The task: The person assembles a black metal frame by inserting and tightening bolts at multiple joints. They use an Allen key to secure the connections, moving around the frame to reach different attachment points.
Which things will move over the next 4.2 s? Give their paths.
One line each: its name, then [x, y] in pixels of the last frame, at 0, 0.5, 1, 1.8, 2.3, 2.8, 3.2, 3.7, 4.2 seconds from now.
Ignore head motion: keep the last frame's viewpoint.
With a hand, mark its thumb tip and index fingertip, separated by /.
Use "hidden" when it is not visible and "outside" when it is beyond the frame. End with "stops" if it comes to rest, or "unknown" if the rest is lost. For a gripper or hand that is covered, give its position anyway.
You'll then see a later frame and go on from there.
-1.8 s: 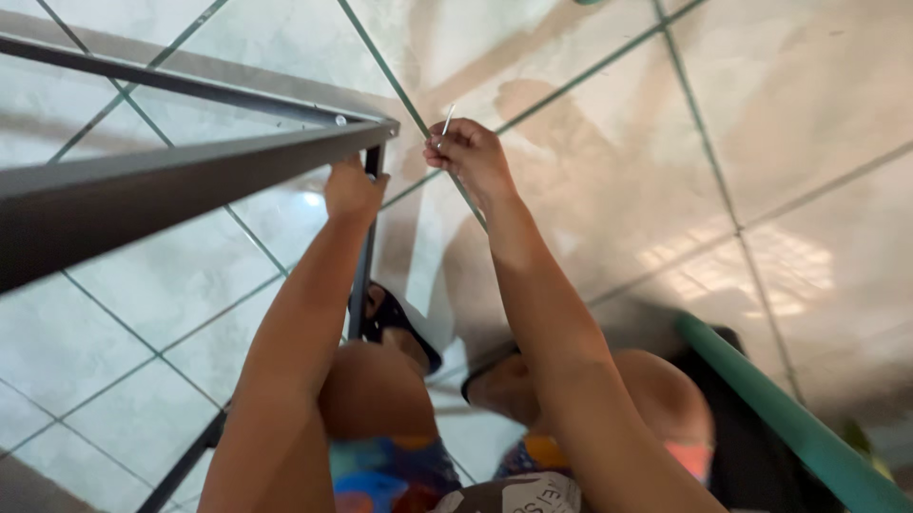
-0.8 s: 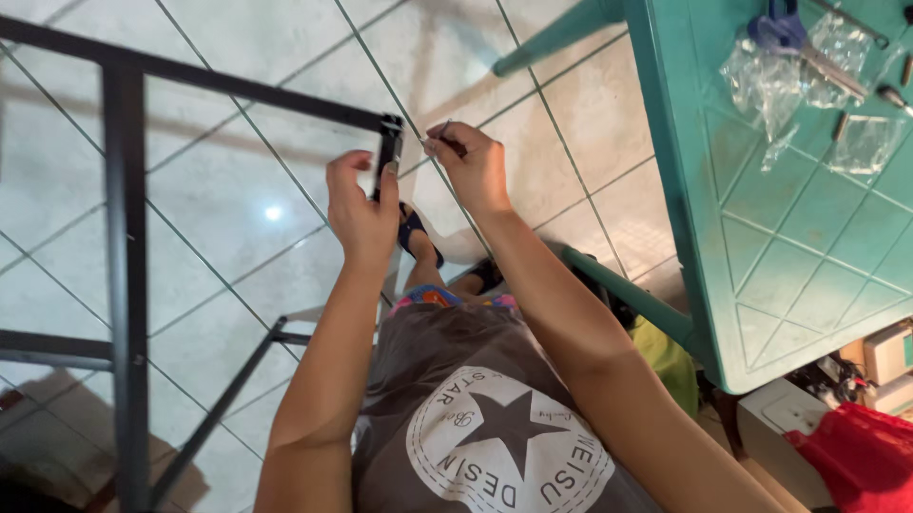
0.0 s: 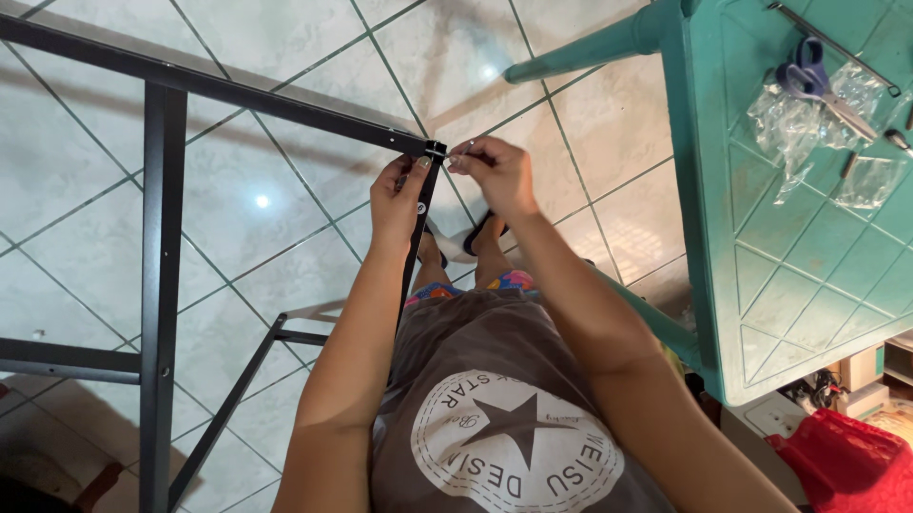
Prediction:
black metal frame: [193, 242] [187, 241] [186, 241] [183, 240] [183, 239] [182, 241] [182, 243] [171, 237] [239, 291]
small silver Allen key: [456, 157] [455, 155] [453, 156] [448, 157] [451, 158] [453, 168] [454, 168] [482, 170] [445, 133]
left hand: [423, 163]/[424, 158] [410, 156]/[424, 165] [410, 157]/[425, 165] [409, 155]/[427, 166] [409, 153]/[425, 170] [408, 153]/[424, 167] [407, 152]/[424, 168] [416, 151]/[427, 158] [424, 156]/[418, 167]
right hand: [457, 157]/[456, 153] [467, 149]/[463, 136] [458, 129]/[451, 129] [454, 159]/[449, 140] [454, 159]/[452, 157] [454, 150]/[461, 181] [453, 149]/[458, 172] [481, 152]/[480, 171] [455, 137]/[447, 130]

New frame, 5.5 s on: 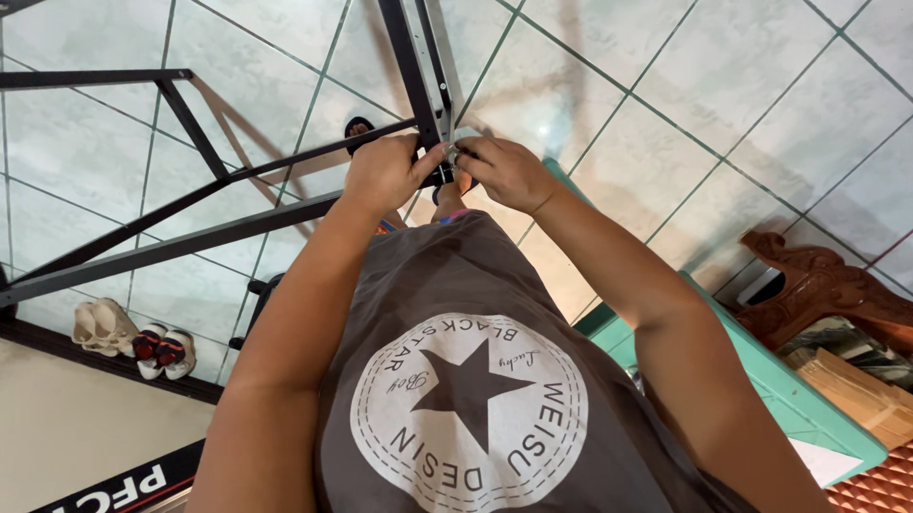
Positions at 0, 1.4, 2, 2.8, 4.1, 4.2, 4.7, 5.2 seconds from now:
black metal frame: [242, 150] [233, 147] [217, 145] [175, 147] [176, 142] [184, 138] [179, 135] [178, 133]
small silver Allen key: [456, 152] [467, 187] [465, 185] [472, 166] [479, 167] [474, 165] stops
left hand: [445, 147]/[416, 162] [434, 190]/[422, 170] [391, 204]/[383, 180] [431, 195]/[420, 172] stops
right hand: [476, 167]/[458, 158] [471, 199]/[463, 162] [463, 198]/[461, 165] [472, 166]/[470, 159] [483, 168]/[482, 162] [477, 170]/[475, 161] [472, 163]/[467, 156] [470, 167]/[465, 160]

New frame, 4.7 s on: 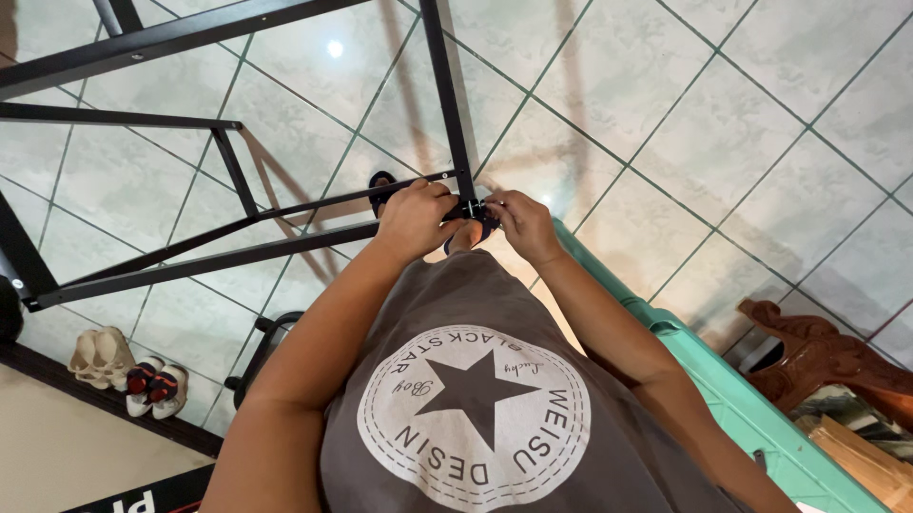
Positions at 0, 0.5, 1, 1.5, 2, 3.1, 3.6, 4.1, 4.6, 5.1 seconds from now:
black metal frame: [257, 160] [256, 158] [259, 158] [263, 153] [257, 156] [264, 156] [259, 156] [254, 152] [248, 137] [188, 120]
small silver Allen key: [494, 204] [492, 206] [492, 204] [486, 204] [487, 202] [485, 191] [492, 196] [519, 205] [534, 186] [313, 146]
left hand: [459, 225]/[455, 207] [461, 226]/[454, 208] [459, 225]/[455, 206] [460, 225]/[453, 211] [461, 226]/[456, 206] [459, 225]/[452, 212] [458, 227]/[453, 208] [464, 225]/[448, 210] [470, 228]/[449, 208] [202, 122]/[183, 95]
right hand: [495, 203]/[492, 197] [493, 207]/[489, 200] [492, 205]/[489, 198] [491, 205]/[487, 201] [489, 201]/[487, 200] [483, 181]/[488, 204] [490, 178]/[497, 201] [521, 189]/[519, 215] [531, 184]/[524, 201] [300, 159]/[301, 156]

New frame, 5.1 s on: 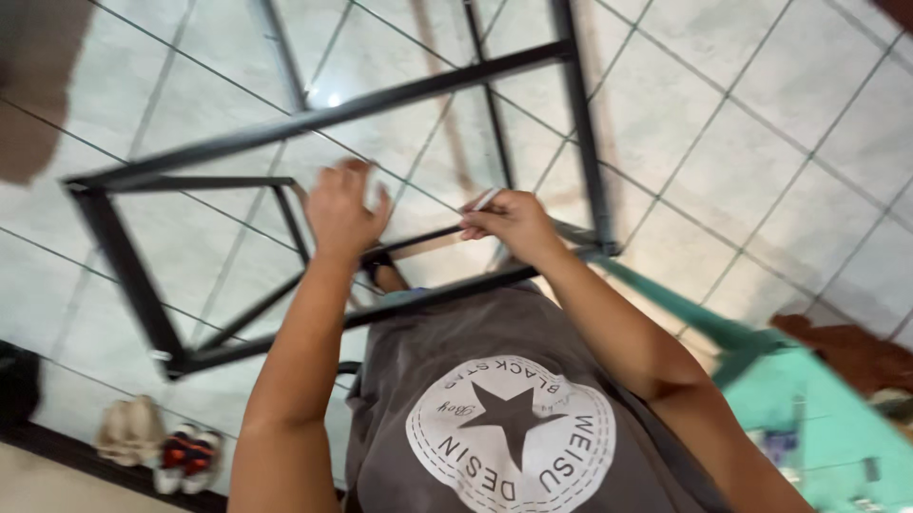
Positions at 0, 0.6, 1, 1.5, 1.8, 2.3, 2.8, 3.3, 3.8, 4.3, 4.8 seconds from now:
small silver Allen key: [482, 202] [326, 147] [330, 144] [320, 148] [318, 145] [314, 143] [322, 146] [342, 147] [344, 154] [333, 145] [328, 149]
left hand: [381, 186]/[370, 164] [272, 91]/[275, 99] [325, 87]/[310, 107] stops
right hand: [471, 215]/[467, 212] [326, 152]/[326, 154] [324, 148]/[324, 149] [315, 146]/[319, 146] [313, 143]/[318, 144] [312, 141]/[316, 144] [314, 144]/[319, 144] [357, 141]/[335, 152] [349, 149]/[342, 148] [325, 150]/[329, 141] [324, 150]/[330, 145]

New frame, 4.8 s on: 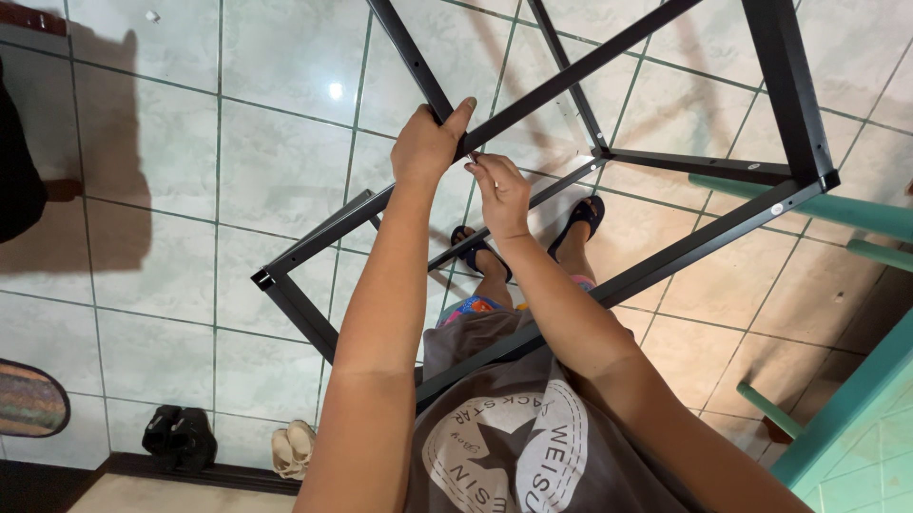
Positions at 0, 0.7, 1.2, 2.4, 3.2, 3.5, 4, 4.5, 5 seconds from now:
black metal frame: [535, 184] [533, 183] [534, 180] [520, 232] [512, 239] [526, 225] [624, 186] [686, 111] [703, 126]
small silver Allen key: [476, 162] [472, 161] [480, 163] [523, 269] [517, 297] [530, 290] [580, 334] [629, 376] [630, 363]
left hand: [472, 103]/[449, 129] [471, 102]/[449, 127] [467, 94]/[448, 130] [414, 309]/[410, 304] [479, 377]/[460, 358] [475, 386]/[448, 370] [657, 325]/[631, 307] [657, 345]/[637, 323] [658, 346]/[641, 325]
right hand: [473, 164]/[475, 157] [473, 160]/[463, 164] [490, 161]/[489, 169] [516, 274]/[516, 269] [513, 309]/[522, 301] [534, 304]/[539, 297] [749, 371]/[754, 354] [627, 383]/[629, 379] [628, 364]/[623, 361]

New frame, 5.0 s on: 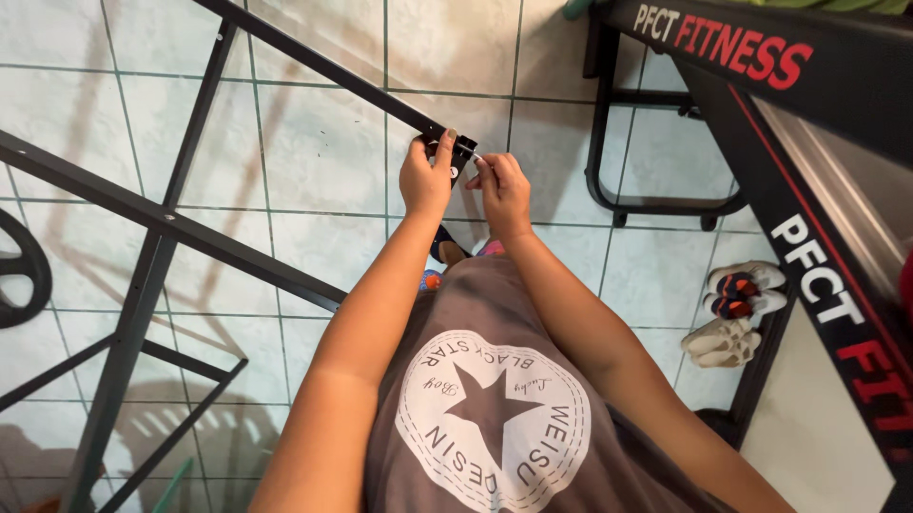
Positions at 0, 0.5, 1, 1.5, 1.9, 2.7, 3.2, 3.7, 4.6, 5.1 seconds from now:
black metal frame: [207, 214] [200, 215] [199, 210] [196, 207] [191, 204] [185, 203] [202, 209] [202, 213] [202, 210] [193, 208]
small silver Allen key: [479, 158] [478, 155] [479, 154] [478, 155] [475, 176] [494, 177] [477, 157] stops
left hand: [452, 133]/[443, 141] [454, 134]/[444, 143] [453, 133]/[443, 143] [453, 133]/[443, 143] [454, 132]/[444, 143] [452, 133]/[443, 144] [450, 130]/[442, 145] [449, 128]/[443, 143] [451, 131]/[444, 145] [483, 187]/[486, 176]

